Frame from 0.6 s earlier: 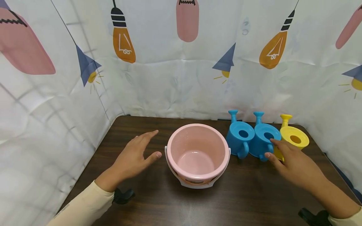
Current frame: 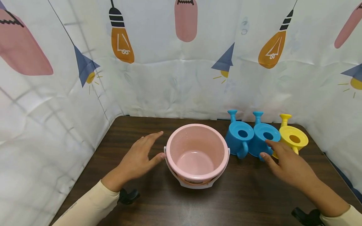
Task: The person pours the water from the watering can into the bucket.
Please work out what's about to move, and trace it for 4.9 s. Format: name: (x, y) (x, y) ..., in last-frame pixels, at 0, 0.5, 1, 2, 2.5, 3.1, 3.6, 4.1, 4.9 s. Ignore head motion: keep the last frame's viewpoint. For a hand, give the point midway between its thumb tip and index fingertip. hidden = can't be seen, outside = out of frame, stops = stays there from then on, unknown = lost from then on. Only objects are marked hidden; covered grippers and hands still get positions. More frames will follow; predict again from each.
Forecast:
left hand: (158, 145) (164, 146) (167, 148) stops
right hand: (260, 149) (255, 150) (250, 151) (242, 152) (241, 153) (239, 154) (239, 154) (245, 152) (249, 150)

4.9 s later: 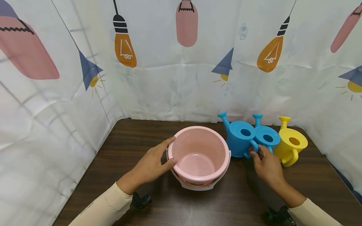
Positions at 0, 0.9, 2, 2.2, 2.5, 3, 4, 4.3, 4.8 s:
blue watering can: (240, 138) (245, 134) (252, 136) (252, 138) (252, 139) (249, 142) (246, 143) stops
right hand: (249, 151) (261, 144) (277, 142) (278, 142) (278, 143) (276, 143) (271, 138) (271, 136) (269, 132)

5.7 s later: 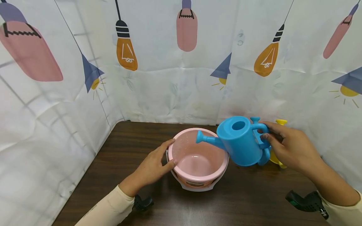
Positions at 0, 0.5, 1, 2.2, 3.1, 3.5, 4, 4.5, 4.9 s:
right hand: (261, 129) (260, 129) (258, 128) (255, 127) stops

